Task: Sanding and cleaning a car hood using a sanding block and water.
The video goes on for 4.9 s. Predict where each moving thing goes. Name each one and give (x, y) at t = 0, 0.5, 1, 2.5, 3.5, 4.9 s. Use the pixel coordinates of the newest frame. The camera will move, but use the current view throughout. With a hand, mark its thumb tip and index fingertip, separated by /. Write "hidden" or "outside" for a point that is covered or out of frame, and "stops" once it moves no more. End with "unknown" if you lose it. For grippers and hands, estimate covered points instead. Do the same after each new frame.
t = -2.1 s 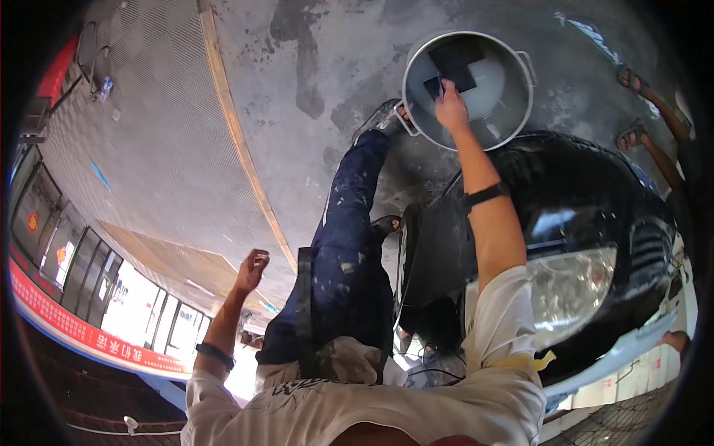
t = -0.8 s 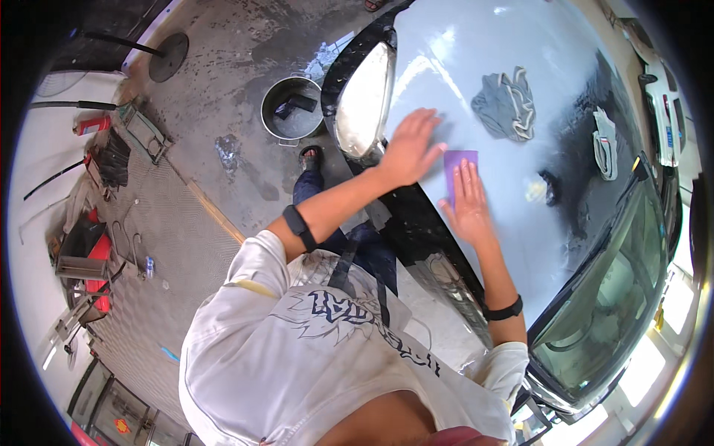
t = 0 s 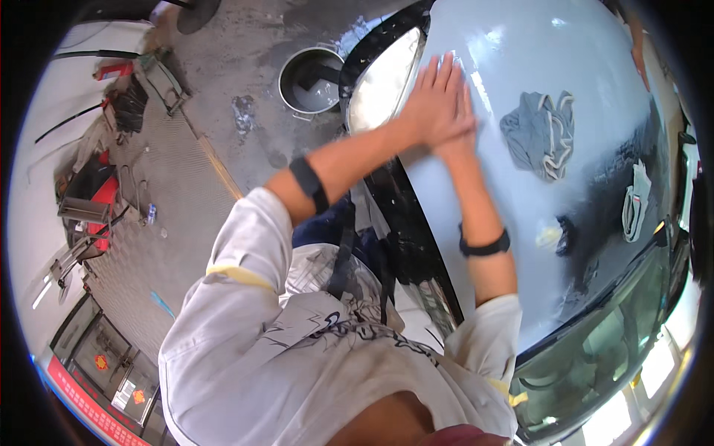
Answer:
purple sandpaper sheet: hidden hidden hidden (471, 299) (475, 311) (505, 336)
left hand: (478, 128)/(454, 71) (482, 118)/(450, 59) (474, 101)/(447, 45) (457, 265)/(491, 245) unknown

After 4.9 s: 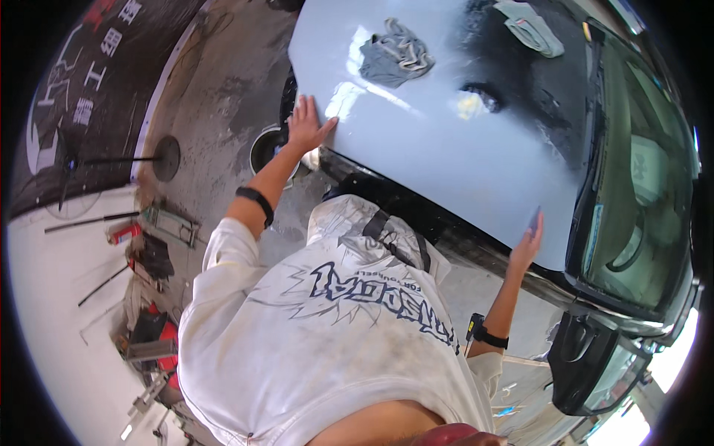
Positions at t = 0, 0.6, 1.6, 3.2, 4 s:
purple sandpaper sheet: (534, 222) hidden (421, 147) (458, 180) (458, 180)
crumpled blue-gray rag: (395, 56) (395, 56) (395, 56) (573, 111) hidden
folded pale gray-green towel: (530, 28) (530, 28) (530, 28) (530, 28) (559, 54)
left hand: (339, 120)/(314, 97) (443, 178)/(444, 142) (344, 82)/(322, 68) (417, 31)/(396, 10) (334, 90)/(321, 74)
right hand: (523, 227)/(533, 211) (423, 182)/(432, 152) (417, 164)/(414, 137) (560, 127)/(583, 127) (552, 52)/(566, 46)

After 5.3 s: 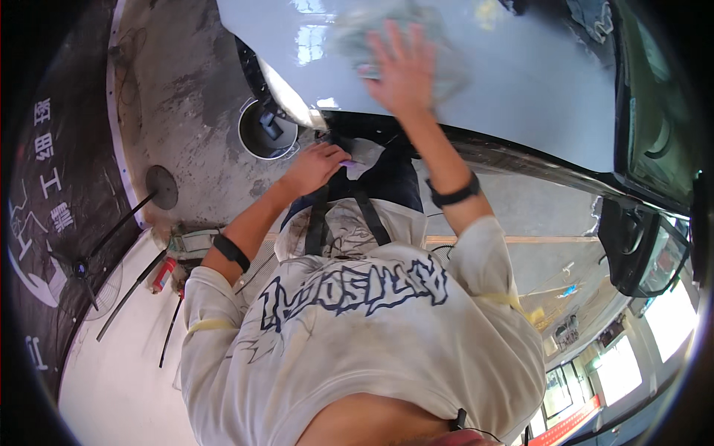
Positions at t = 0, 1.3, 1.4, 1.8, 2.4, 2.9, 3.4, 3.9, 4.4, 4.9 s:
purple sandpaper sheet: (346, 163) (248, 229) (253, 213) (253, 220) (286, 251) (272, 222) (258, 200) (248, 223) (240, 188) (262, 229)
folded pale gray-green towel: (402, 54) (314, 63) (291, 51) (472, 56) outside (215, 33) (207, 44) (222, 21) outside outside
left hand: (343, 166)/(349, 159) (244, 228)/(243, 225) (247, 214)/(242, 210) (252, 213)/(250, 211) (283, 246)/(284, 248) (266, 220)/(267, 222) (252, 203)/(254, 202) (244, 220)/(247, 220) (234, 185)/(235, 185) (259, 225)/(263, 227)
right hand: (368, 68)/(372, 31) (306, 70)/(302, 37) (277, 65)/(265, 35) (466, 77)/(472, 50) outside (261, 34)/(237, 25) (247, 45)/(233, 34) (270, 38)/(250, 14) (350, 3)/outside unknown

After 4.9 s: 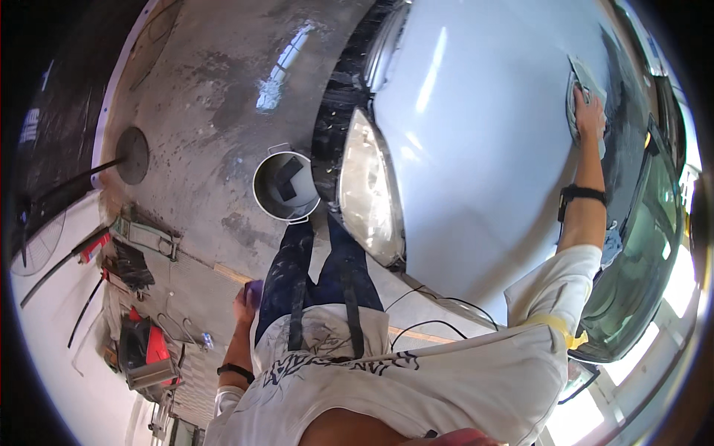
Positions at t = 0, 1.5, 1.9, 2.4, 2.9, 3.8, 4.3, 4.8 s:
purple sandpaper sheet: (253, 294) (190, 310) (181, 314) (129, 195) outside outside outside outside
folded pale gray-green towel: (587, 105) (489, 158) (487, 148) (484, 150) (479, 156) (559, 153) (547, 76) hidden
left hand: (251, 289)/(251, 289) (185, 303)/(187, 302) (172, 310)/(173, 309) (130, 194)/(132, 194) outside outside outside outside
right hand: (574, 88)/(594, 92) (471, 161)/(491, 134) (473, 157)/(500, 134) (459, 145)/(499, 133) (454, 141)/(500, 150) (552, 135)/(573, 158) (536, 68)/(566, 81) unknown

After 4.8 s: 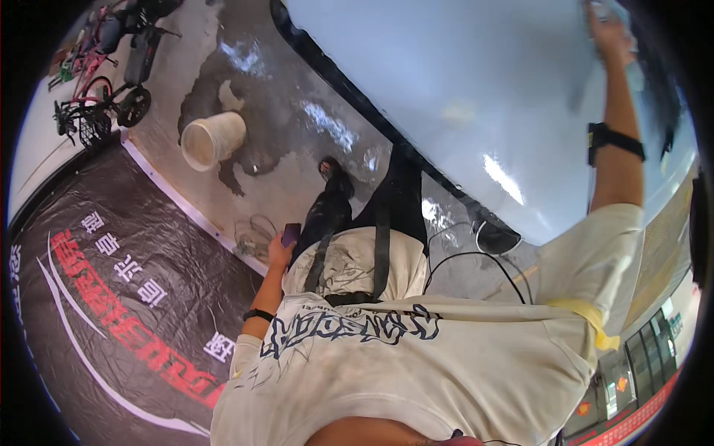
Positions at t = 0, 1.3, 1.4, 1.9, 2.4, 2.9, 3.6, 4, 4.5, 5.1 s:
purple sandpaper sheet: (291, 236) (274, 121) (264, 135) (235, 227) (280, 156) (266, 239) (250, 167) (264, 223) (290, 161) (269, 234)
folded pale gray-green towel: hidden (482, 158) (550, 210) (478, 116) (466, 135) (546, 1) (472, 133) (612, 32) (537, 145) (639, 107)
left hand: (300, 239)/(292, 228) (275, 131)/(275, 111) (264, 143)/(267, 126) (239, 232)/(234, 222) (279, 166)/(275, 149) (271, 239)/(264, 230) (255, 169)/(246, 159) (268, 223)/(260, 214) (290, 166)/(286, 151) (268, 235)/(261, 226)

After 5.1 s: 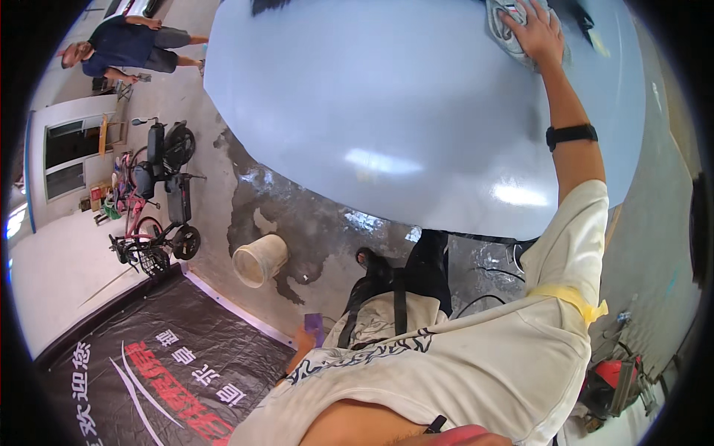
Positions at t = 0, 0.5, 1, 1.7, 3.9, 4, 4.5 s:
purple sandpaper sheet: (314, 328) (310, 291) (337, 314) (321, 285) (283, 223) (282, 240) (245, 239)
folded pale gray-green towel: (522, 27) (499, 181) (566, 59) (544, 188) (312, 217) (256, 197) (289, 168)
left hand: (312, 329)/(304, 323) (314, 291)/(307, 282) (340, 315)/(332, 306) (324, 286)/(318, 274) (281, 225)/(278, 217) (288, 228)/(287, 216) (248, 242)/(248, 229)
right hand: (493, 16)/outside (481, 189)/(506, 162) (561, 66)/(573, 48) (531, 192)/(560, 173) (310, 244)/(321, 219) (262, 225)/(263, 197) (284, 180)/(275, 169)

